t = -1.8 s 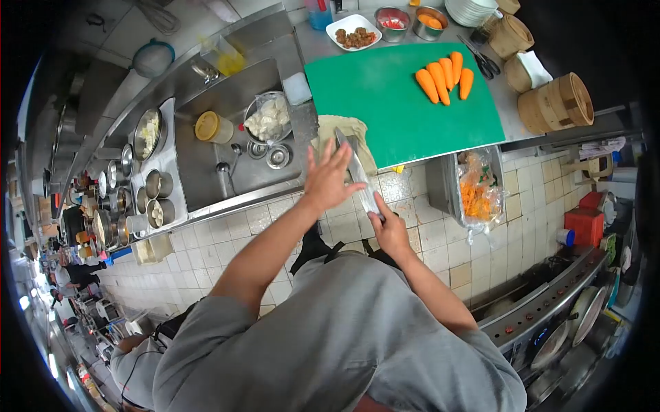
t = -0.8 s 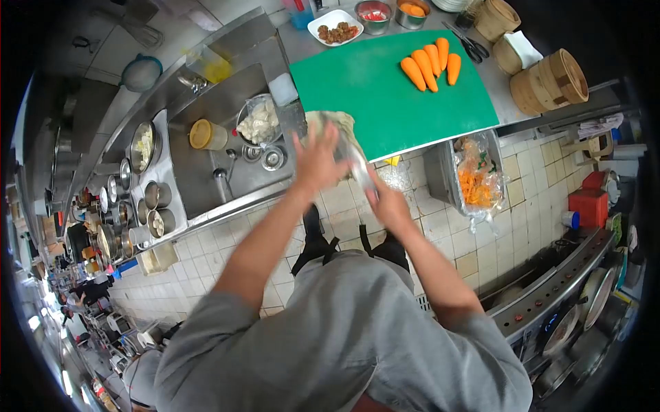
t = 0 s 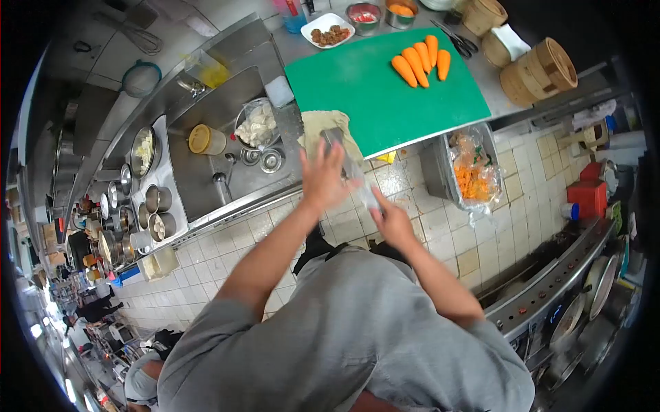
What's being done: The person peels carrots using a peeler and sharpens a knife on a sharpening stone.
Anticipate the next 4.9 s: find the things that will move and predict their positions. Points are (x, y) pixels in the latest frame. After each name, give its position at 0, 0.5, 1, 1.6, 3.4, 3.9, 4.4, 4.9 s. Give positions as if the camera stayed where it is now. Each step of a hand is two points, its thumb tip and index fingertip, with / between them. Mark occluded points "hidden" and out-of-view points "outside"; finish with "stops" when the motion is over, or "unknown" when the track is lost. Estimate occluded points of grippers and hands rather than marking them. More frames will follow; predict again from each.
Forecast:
large chef's knife with black handle: (361, 185) (341, 95) (318, 87) (330, 97) (347, 102) stops
left hand: (356, 175)/(336, 139) (283, 105)/(266, 92) (248, 290)/(241, 289) (126, 270)/(121, 257) (193, 284)/(193, 280) (182, 288)/(183, 287) (228, 336)/(233, 336) (250, 347)/(251, 344)
right hand: (369, 202)/(371, 178) (346, 125)/(351, 101) (346, 113)/(331, 96) (351, 103)/(349, 91) (148, 245)/(151, 246) (150, 215)/(156, 216) (175, 280)/(174, 284) (286, 262)/(298, 268)

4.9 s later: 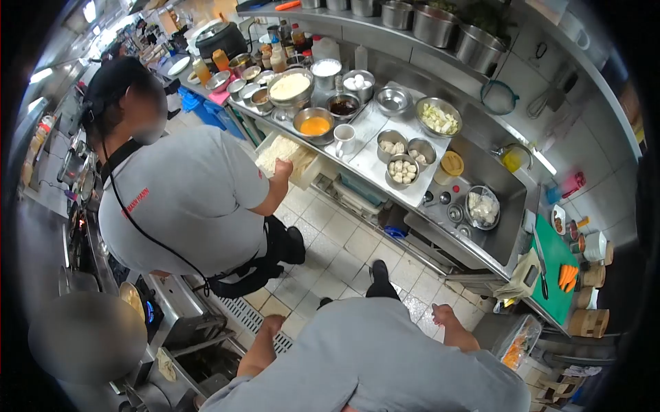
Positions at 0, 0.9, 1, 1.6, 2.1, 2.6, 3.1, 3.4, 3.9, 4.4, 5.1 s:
large chef's knife with black handle: (541, 267) (541, 267) (541, 267) (541, 267) (540, 259) (538, 253) (540, 267) (533, 274) (525, 262) (503, 201) (510, 220)
left hand: (286, 324)/(285, 321) (319, 250)/(315, 249) (325, 245)/(320, 243) (355, 243)/(350, 242) (445, 235)/(443, 235) (537, 244)/(535, 246) (568, 247)/(572, 252) (561, 254)/(565, 257) (506, 156)/(497, 151) (489, 179)/(488, 179) (514, 203)/(513, 206)
right hand: (433, 305)/(431, 316) (439, 279)/(440, 288) (446, 289)/(445, 294) (440, 330)/(436, 335) (547, 293)/(551, 291) (552, 290)/(556, 286) (556, 302)/(558, 300) (547, 308)/(549, 305) (543, 265)/(538, 265) (522, 192)/(521, 196) (530, 216)/(532, 211)

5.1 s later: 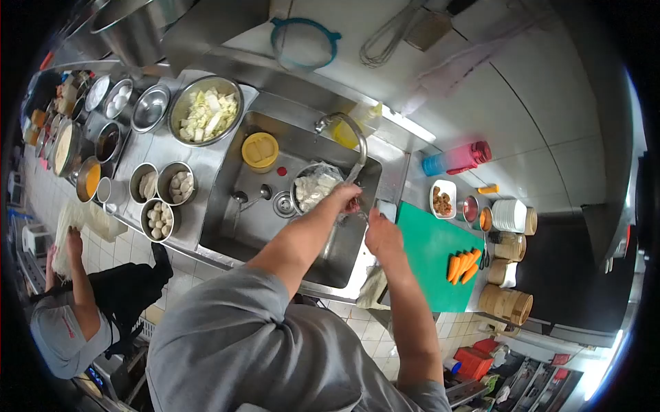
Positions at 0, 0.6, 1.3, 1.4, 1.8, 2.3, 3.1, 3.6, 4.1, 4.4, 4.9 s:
large chef's knife with black handle: (360, 209) (359, 278) (391, 356) (394, 359) (398, 347) (395, 315) (403, 310) (387, 309) (392, 288) (384, 320) (383, 321)
metal faucet handle: (320, 125) (320, 125) (320, 125) (320, 125) (320, 125) (320, 125) (330, 130) (367, 160) stops
left hand: (360, 190)/(359, 194) (350, 171)/(344, 177) (348, 274)/(347, 271) (377, 293)/(374, 290) (395, 290)/(398, 286) (329, 188)/(331, 187) (321, 128)/(321, 131) (400, 315)/(408, 291) (407, 305)/(414, 274) (395, 325)/(402, 297) (393, 328)/(401, 300)
right hand: (372, 229)/(376, 219) (361, 309)/(370, 303) (396, 381)/(400, 372) (397, 384)/(401, 375) (396, 378)/(400, 369) (389, 348)/(391, 341) (393, 332)/(406, 320) (387, 334)/(397, 320) (396, 319)/(405, 305) (389, 339)/(398, 325) (388, 343)/(397, 330)

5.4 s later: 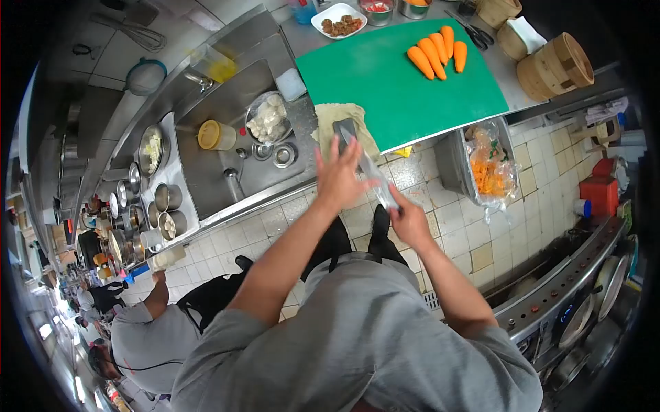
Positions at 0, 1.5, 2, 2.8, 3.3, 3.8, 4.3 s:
large chef's knife with black handle: (378, 183) (356, 149) (349, 132) (367, 185) (364, 184) (350, 100) (341, 104)
right hand: (390, 209)/(390, 183) (370, 172)/(368, 148) (365, 158)/(364, 135) (377, 218)/(381, 192) (374, 219)/(379, 194) (360, 122)/(364, 100) (360, 109)/(367, 92)

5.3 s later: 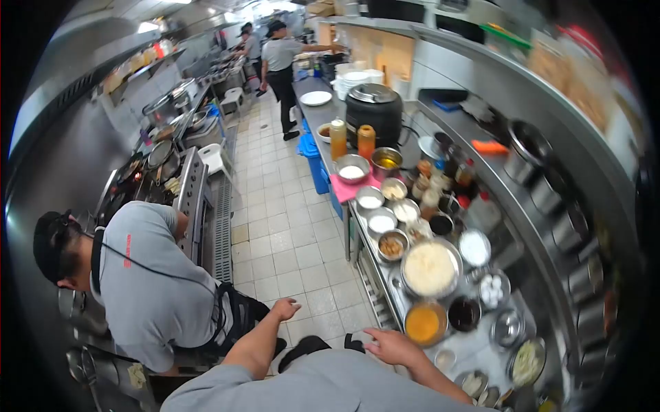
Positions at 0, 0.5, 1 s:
left hand: (302, 305)/(296, 301) (257, 240)/(254, 244) (250, 182)/(249, 187)
right hand: (365, 350)/(364, 333) (301, 184)/(303, 185) (290, 122)/(292, 125)

